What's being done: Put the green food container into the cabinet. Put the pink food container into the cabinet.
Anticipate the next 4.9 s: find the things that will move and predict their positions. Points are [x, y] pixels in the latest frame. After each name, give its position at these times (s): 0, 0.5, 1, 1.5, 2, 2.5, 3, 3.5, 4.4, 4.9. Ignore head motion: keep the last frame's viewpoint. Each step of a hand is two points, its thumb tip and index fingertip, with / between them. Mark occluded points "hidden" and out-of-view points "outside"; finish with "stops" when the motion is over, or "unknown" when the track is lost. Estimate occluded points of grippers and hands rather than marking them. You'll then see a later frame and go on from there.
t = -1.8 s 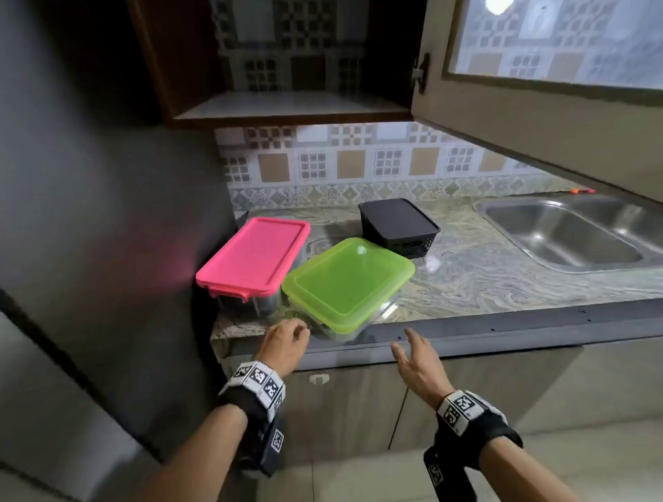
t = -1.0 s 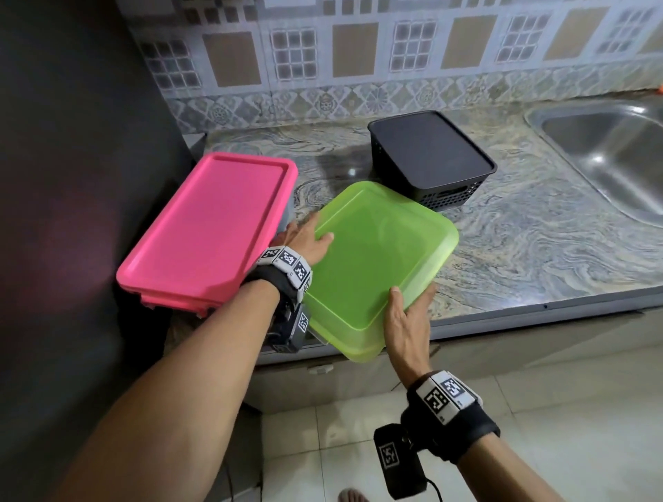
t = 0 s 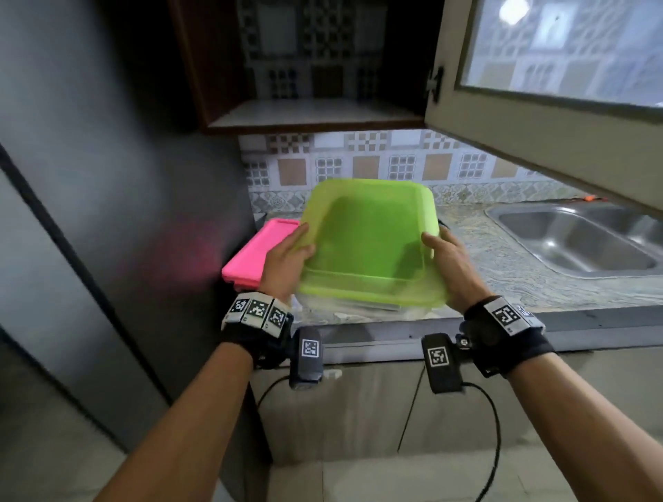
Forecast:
green-lidded clear food container: [370, 248] [328, 124] [290, 104] [289, 98] [271, 95] [271, 93] [265, 97] stops
pink-lidded clear food container: [254, 255] [254, 255] [254, 255] [254, 255] [254, 255] [254, 255] [254, 255] [283, 254] [312, 258] [370, 175]
left hand: [317, 250]/[310, 226] [256, 101]/[249, 79] [241, 78]/[236, 93] [234, 70]/[226, 63] [259, 107]/[254, 90] [258, 104]/[251, 80] [247, 200]/[240, 188] [254, 258]/[249, 252] [266, 261]/[277, 250] [304, 170]/[318, 149]
right hand: [423, 236]/[417, 227] [398, 104]/[387, 102] [337, 81]/[329, 81] [339, 66]/[331, 68] [288, 108]/[284, 89] [283, 111]/[280, 84] [291, 206]/[292, 180] [292, 268]/[313, 254] [351, 262]/[347, 258] [436, 165]/[429, 147]

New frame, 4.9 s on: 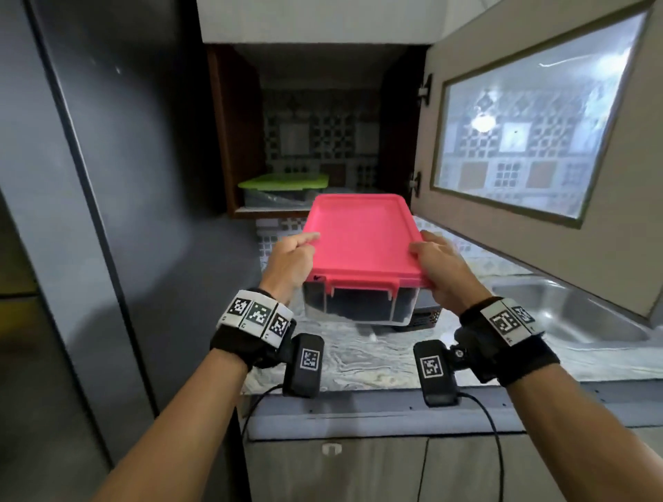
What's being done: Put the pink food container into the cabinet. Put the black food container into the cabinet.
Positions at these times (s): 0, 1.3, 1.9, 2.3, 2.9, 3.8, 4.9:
pink-lidded clear food container: [362, 255] [366, 185] [359, 180] stops
black lidded basket container: [420, 316] [420, 316] [420, 316] [420, 316] [420, 316] [407, 299] [320, 310]
left hand: [311, 250]/[322, 235] [353, 158]/[331, 146] [349, 197]/[346, 166] [355, 194]/[351, 164] [361, 261]/[355, 243] [395, 297]/[380, 288] [291, 304]/[277, 292]
right hand: [412, 249]/[407, 234] [413, 152]/[408, 165] [368, 192]/[374, 165] [370, 190]/[376, 165] [396, 273]/[397, 262] [432, 293]/[434, 288] [360, 300]/[345, 299]

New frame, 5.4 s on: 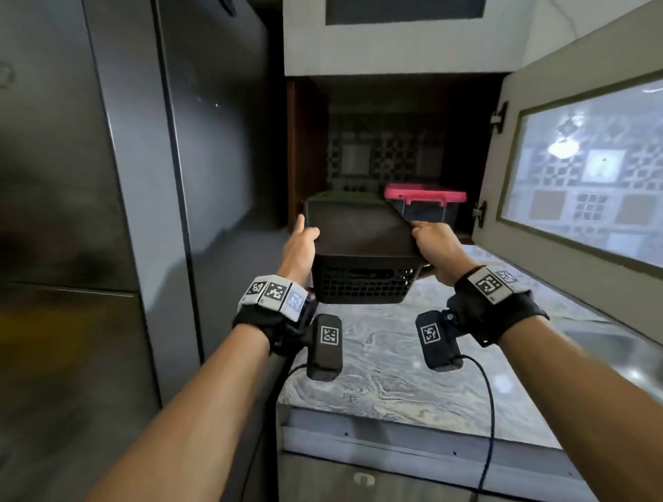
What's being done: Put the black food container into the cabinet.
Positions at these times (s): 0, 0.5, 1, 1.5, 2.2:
black lidded basket container: [363, 248] [353, 173] [351, 177] [352, 172] [358, 170]
left hand: [317, 228]/[303, 215] [315, 154]/[310, 164] [321, 144]/[310, 164] [341, 178]/[333, 152] [345, 193]/[335, 161]
right hand: [413, 239]/[394, 232] [391, 156]/[384, 165] [384, 160]/[379, 167] [358, 174]/[360, 153] [365, 189]/[367, 157]

